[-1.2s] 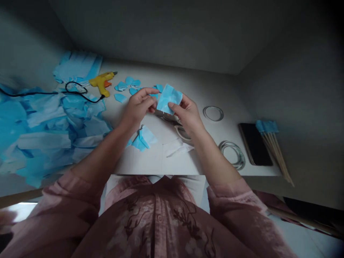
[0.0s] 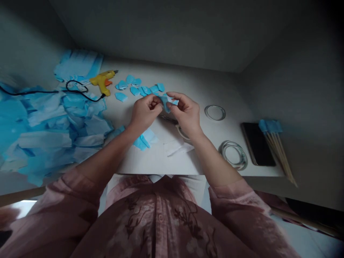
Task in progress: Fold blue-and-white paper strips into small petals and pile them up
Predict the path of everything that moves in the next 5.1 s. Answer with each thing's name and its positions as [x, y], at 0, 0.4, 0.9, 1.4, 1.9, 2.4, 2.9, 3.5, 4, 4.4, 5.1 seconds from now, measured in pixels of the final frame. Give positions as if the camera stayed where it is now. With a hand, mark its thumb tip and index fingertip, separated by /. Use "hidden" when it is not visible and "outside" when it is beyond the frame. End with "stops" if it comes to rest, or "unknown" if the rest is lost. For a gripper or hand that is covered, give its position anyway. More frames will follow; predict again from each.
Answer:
blue-and-white paper square: [167, 102] [168, 100] [168, 102] [167, 103] [173, 95] [183, 89] [166, 103] [166, 106] [164, 107] [164, 107] [167, 109]
left hand: [159, 105]/[160, 106] [163, 104]/[161, 106] [160, 105]/[161, 107] [159, 107]/[159, 108] [157, 106]/[159, 107] [156, 101]/[157, 104] [165, 103]/[163, 105] [165, 103]/[163, 105] [164, 97]/[164, 101] [163, 98]/[164, 100] [171, 98]/[167, 108]
right hand: [166, 103]/[166, 95] [167, 102]/[167, 96] [167, 103]/[166, 97] [164, 104]/[164, 100] [171, 98]/[174, 98] [183, 92]/[184, 93] [167, 105]/[165, 96] [165, 104]/[166, 101] [180, 92]/[174, 98] [178, 92]/[172, 96] [168, 103]/[160, 99]

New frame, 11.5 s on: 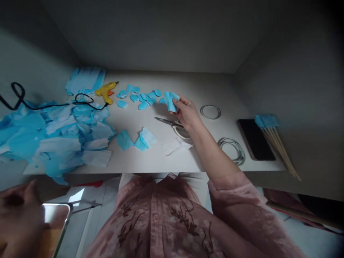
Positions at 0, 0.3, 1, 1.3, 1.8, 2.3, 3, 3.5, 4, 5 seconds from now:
blue-and-white paper square: [171, 101] [168, 100] [164, 102] [165, 105] [164, 104] [162, 104] [170, 102] [161, 98] [165, 102] [164, 95]
right hand: [172, 98]/[172, 98] [169, 100]/[168, 93] [180, 86]/[170, 105] [171, 95]/[172, 105] [174, 91]/[166, 105] [166, 97]/[168, 107] [175, 92]/[177, 106] [180, 89]/[175, 91] [171, 95]/[173, 103] [167, 100]/[169, 92]

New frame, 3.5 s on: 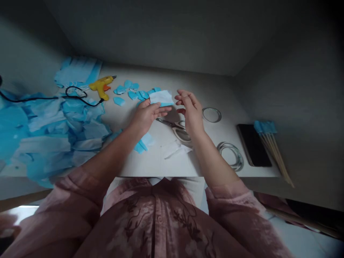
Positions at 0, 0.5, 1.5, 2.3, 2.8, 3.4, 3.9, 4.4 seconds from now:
blue-and-white paper square: [162, 98] [166, 103] [165, 95] [163, 97] [163, 96] [162, 92] [164, 96] [173, 106]
left hand: [163, 102]/[162, 101] [169, 105]/[167, 103] [166, 100]/[166, 103] [162, 101]/[160, 106] [164, 102]/[164, 107] [164, 98]/[162, 104] [164, 102]/[161, 108] [172, 109]/[167, 117]
right hand: [183, 90]/[176, 92] [174, 95]/[174, 104] [168, 100]/[170, 91] [167, 108]/[163, 108] [168, 102]/[169, 105] [164, 98]/[164, 94] [171, 96]/[169, 105] [168, 102]/[172, 105]

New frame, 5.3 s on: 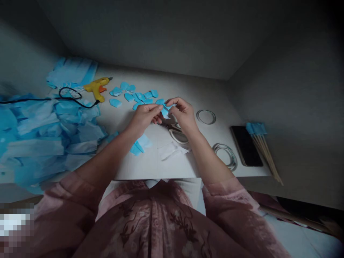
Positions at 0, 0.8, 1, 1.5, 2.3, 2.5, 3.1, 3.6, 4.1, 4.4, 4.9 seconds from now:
blue-and-white paper square: [166, 110] [165, 110] [163, 107] [164, 105] [164, 101] [164, 102] [165, 101] [168, 108] [166, 111] stops
left hand: [166, 105]/[163, 115] [162, 106]/[161, 111] [160, 104]/[159, 110] [159, 104]/[159, 108] [156, 96]/[158, 107] [157, 100]/[159, 111] [162, 99]/[159, 108] [165, 114]/[163, 119] [163, 110]/[163, 112] [163, 108]/[162, 112] [163, 105]/[162, 111]
right hand: [169, 108]/[167, 107] [169, 105]/[165, 101] [172, 97]/[165, 101] [159, 109]/[163, 104] [164, 103]/[165, 108] [164, 103]/[166, 109] [164, 103]/[166, 108] [163, 106]/[164, 103] [166, 102]/[169, 104] [168, 105]/[166, 106] [169, 107]/[164, 107]

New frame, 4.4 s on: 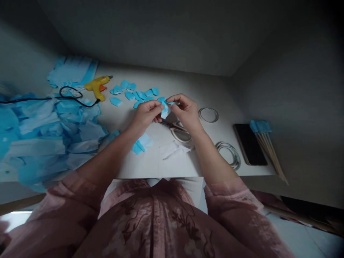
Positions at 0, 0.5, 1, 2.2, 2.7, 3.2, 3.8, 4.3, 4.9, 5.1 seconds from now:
blue-and-white paper square: [166, 110] [166, 110] [163, 107] [168, 105] [167, 105] [165, 104] [167, 105] [163, 101] stops
right hand: [169, 103]/[167, 104] [170, 105]/[165, 105] [165, 102]/[165, 103] [165, 104]/[167, 93] [167, 105]/[168, 92] [167, 105]/[169, 93] [165, 105]/[166, 95] [170, 107]/[165, 95] [165, 105]/[167, 106] [164, 106]/[166, 96]

